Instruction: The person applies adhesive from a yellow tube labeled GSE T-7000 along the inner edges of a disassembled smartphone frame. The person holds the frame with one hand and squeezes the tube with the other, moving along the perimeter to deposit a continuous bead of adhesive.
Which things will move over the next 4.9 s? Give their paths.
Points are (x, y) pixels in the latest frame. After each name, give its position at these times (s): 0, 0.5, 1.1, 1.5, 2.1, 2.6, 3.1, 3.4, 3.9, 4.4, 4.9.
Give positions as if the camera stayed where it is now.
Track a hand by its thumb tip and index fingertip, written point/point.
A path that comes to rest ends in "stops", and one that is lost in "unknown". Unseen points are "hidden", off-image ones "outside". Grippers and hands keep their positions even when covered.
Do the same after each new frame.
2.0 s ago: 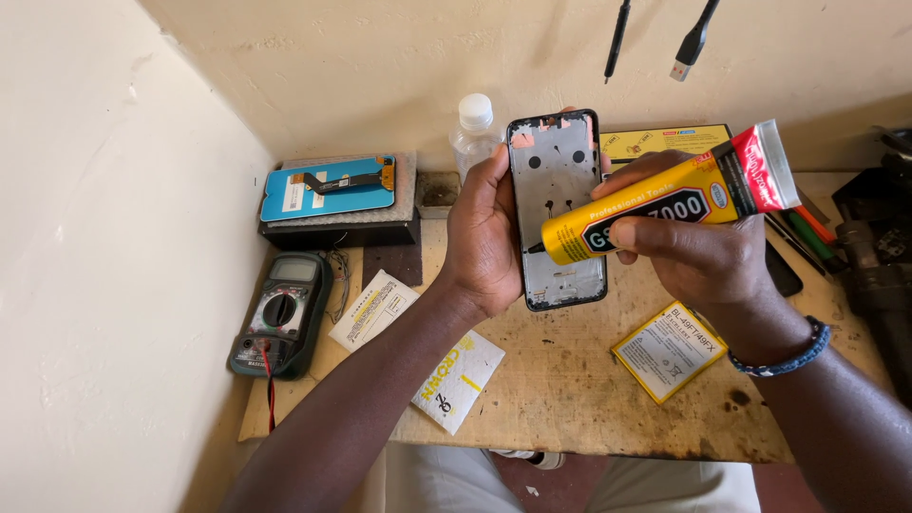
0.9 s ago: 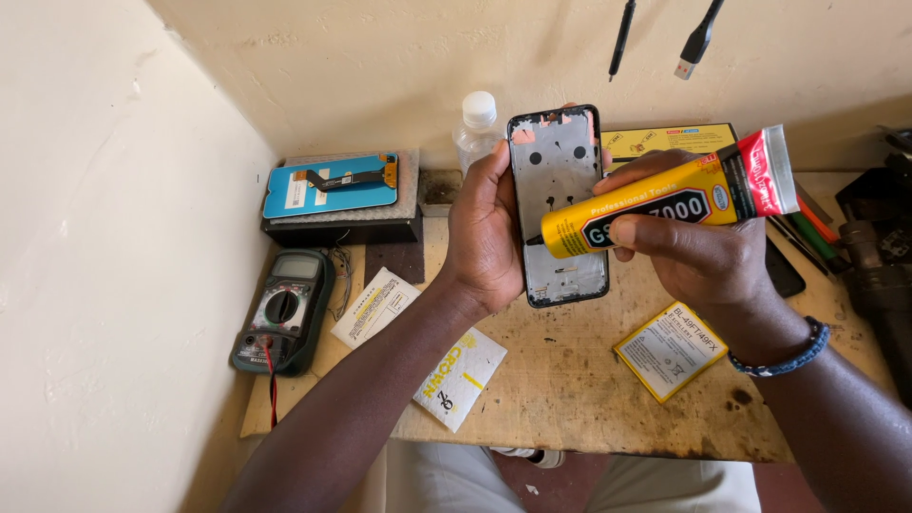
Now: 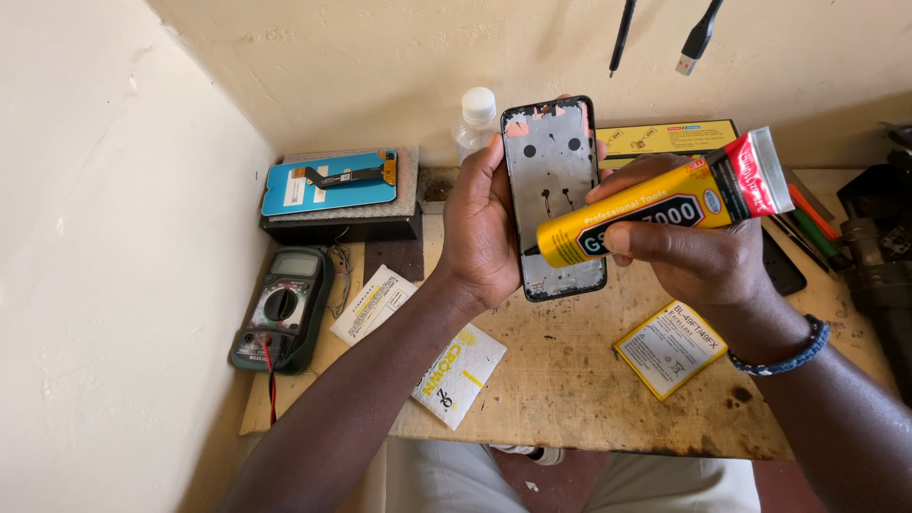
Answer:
yellow adhesive tube: (658, 209) (656, 213) (651, 217) (650, 218) (646, 223) (645, 227) (646, 228) (645, 230) (648, 231) (650, 231) (701, 185)
smartphone frame: (553, 198) (549, 194) (540, 189) (534, 185) (532, 182) (532, 183) (534, 183) (535, 185) (538, 186) (541, 187) (548, 190)
left hand: (495, 139)/(580, 127) (491, 138)/(574, 124) (481, 134)/(568, 120) (474, 131)/(565, 116) (470, 128)/(557, 104) (472, 128)/(565, 115) (472, 128)/(564, 115) (473, 129)/(569, 120) (476, 132)/(572, 121) (480, 132)/(568, 120) (493, 130)/(583, 127)
right hand: (614, 239)/(597, 194) (612, 243)/(591, 197) (611, 248)/(587, 206) (610, 247)/(584, 206) (604, 255)/(585, 213) (601, 262)/(580, 222) (603, 265)/(582, 222) (602, 267)/(584, 223) (602, 269)/(584, 227) (603, 267)/(586, 225) (665, 213)/(652, 185)

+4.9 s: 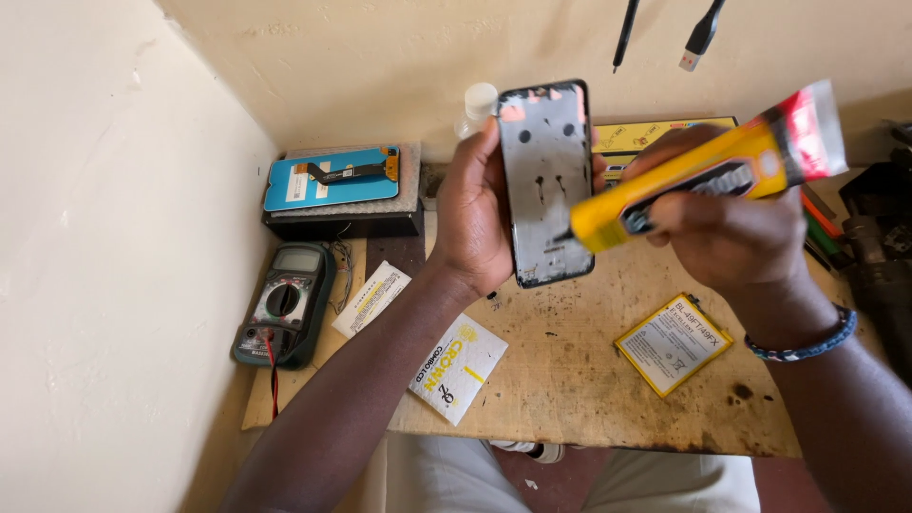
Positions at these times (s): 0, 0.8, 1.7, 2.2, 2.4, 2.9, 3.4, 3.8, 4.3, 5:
yellow adhesive tube: (698, 178) (713, 108) (706, 110) (774, 81) (800, 75) (837, 83) (683, 163) (676, 169) stops
smartphone frame: (547, 184) (593, 252) (600, 261) (629, 230) (633, 207) (612, 192) (595, 202) (596, 205) stops
left hand: (493, 124)/(582, 121) (593, 162)/(655, 204) (595, 171)/(664, 192) (562, 152)/(667, 165) (511, 128)/(633, 144) (506, 116)/(622, 134) (500, 118)/(612, 129) (503, 118)/(618, 131) (505, 118)/(621, 133) (513, 122)/(624, 136)
right hand: (663, 205)/(651, 178) (766, 83)/(685, 49) (768, 79)/(679, 61) (856, 42)/(747, 33) (874, 35)/(768, 36) (868, 48)/(792, 70) (644, 160)/(640, 149) (634, 168)/(628, 148) (631, 175)/(636, 142) (631, 180)/(637, 142)

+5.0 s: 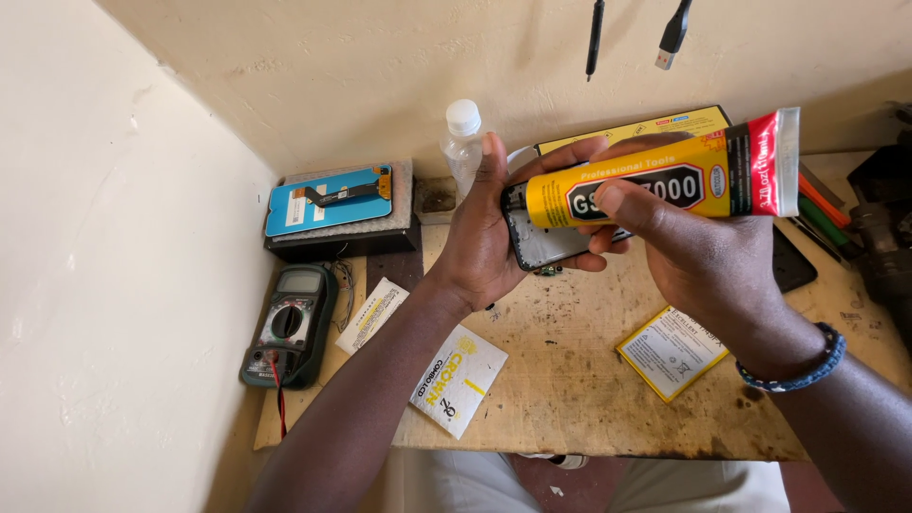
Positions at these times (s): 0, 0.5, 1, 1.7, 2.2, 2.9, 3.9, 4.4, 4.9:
yellow adhesive tube: (653, 182) (656, 184) (654, 188) (656, 190) (656, 195) (656, 202) stops
right hand: (608, 190)/(614, 150) (609, 195)/(605, 160) (610, 197)/(608, 167) (608, 205)/(604, 174) (609, 214)/(596, 184) (609, 220)/(589, 193) (606, 226)/(589, 201) (602, 231)/(590, 211) (607, 233)/(595, 210)

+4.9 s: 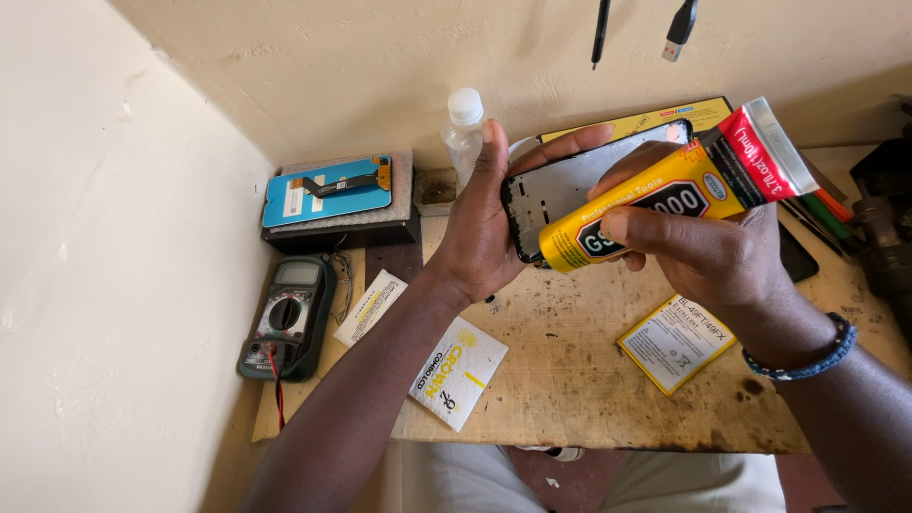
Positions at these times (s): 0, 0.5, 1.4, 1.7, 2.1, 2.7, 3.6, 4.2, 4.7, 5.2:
yellow adhesive tube: (665, 198) (673, 191) (665, 178) (665, 178) (661, 184) (792, 68) (732, 94) (665, 137) (675, 127) (731, 92)
smartphone frame: (598, 190) (593, 184) (582, 169) (582, 168) (582, 169) (603, 210) (569, 201) (537, 259) (605, 238) (634, 219)
left hand: (490, 125)/(606, 134) (486, 124)/(602, 129) (479, 134)/(591, 118) (479, 133)/(590, 117) (480, 133)/(590, 120) (489, 118)/(614, 158) (473, 139)/(557, 127) (460, 129)/(600, 153) (478, 125)/(571, 177) (574, 235)/(597, 176)
right hand: (613, 223)/(600, 200) (618, 214)/(610, 187) (604, 192)/(614, 181) (602, 192)/(611, 182) (600, 194)/(610, 185) (794, 49)/(773, 48) (745, 65)/(730, 82) (642, 137)/(624, 145) (665, 111)/(651, 115) (736, 69)/(713, 79)

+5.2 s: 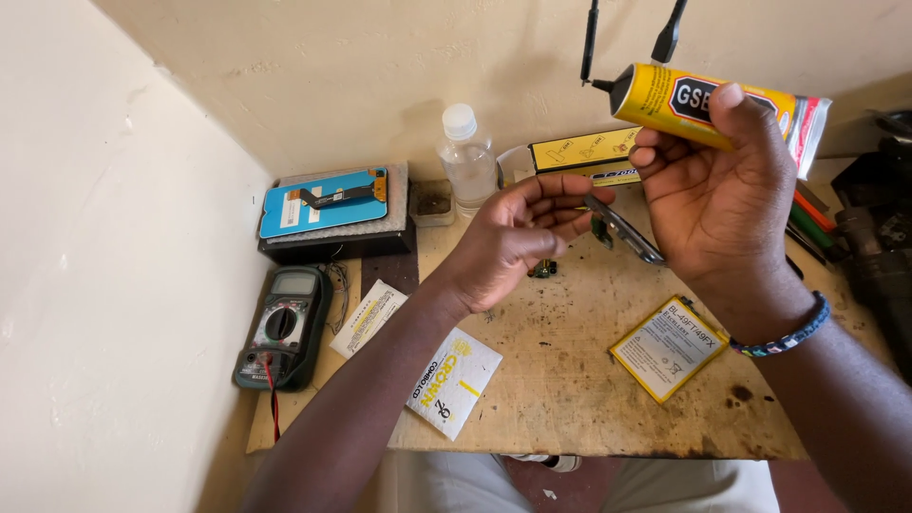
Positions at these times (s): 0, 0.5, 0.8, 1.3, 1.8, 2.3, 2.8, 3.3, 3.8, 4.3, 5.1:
yellow adhesive tube: (712, 111) (707, 120) (714, 110) (710, 123) (683, 159) (693, 160) (691, 162) (694, 167) (692, 169) (689, 172) (686, 177)
smartphone frame: (624, 231) (625, 225) (620, 217) (566, 248) (567, 259) (564, 256) stops
left hand: (567, 246)/(588, 189) (638, 273)/(611, 185) (616, 250)/(598, 179) (510, 188)/(571, 144) (516, 191)/(571, 140) stops
right hand: (717, 91)/(697, 98) (707, 98)/(687, 105) (717, 93)/(693, 96) (702, 97)/(697, 119) (644, 152)/(653, 163) (653, 152)/(636, 146) (648, 155)/(642, 141) (651, 163)/(646, 144) (649, 168)/(646, 144) (649, 170)/(650, 140) (645, 175)/(638, 156)

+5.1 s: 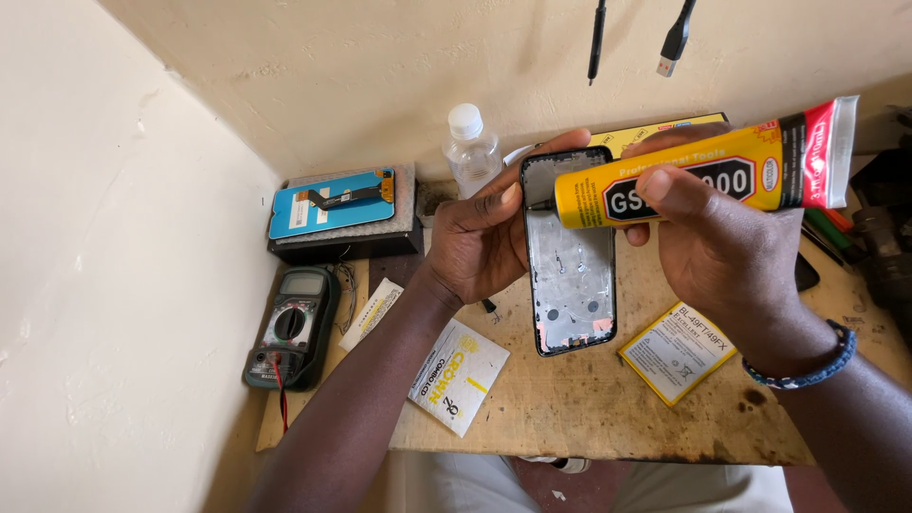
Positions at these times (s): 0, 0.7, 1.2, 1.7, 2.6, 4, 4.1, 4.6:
yellow adhesive tube: (694, 177) (698, 176) (697, 178) (694, 181) (691, 183) (682, 185) stops
smartphone frame: (570, 251) (571, 250) (570, 249) (570, 246) (568, 241) (563, 235) stops
left hand: (520, 194)/(582, 138) (521, 193)/(581, 137) (520, 191)/(582, 136) (518, 190)/(577, 131) (518, 184)/(572, 127) (507, 185)/(562, 124) stops
right hand: (652, 175)/(645, 155) (651, 176)/(651, 146) (649, 182)/(644, 152) (649, 183)/(644, 153) (646, 184)/(647, 155) (639, 192)/(627, 173) stops

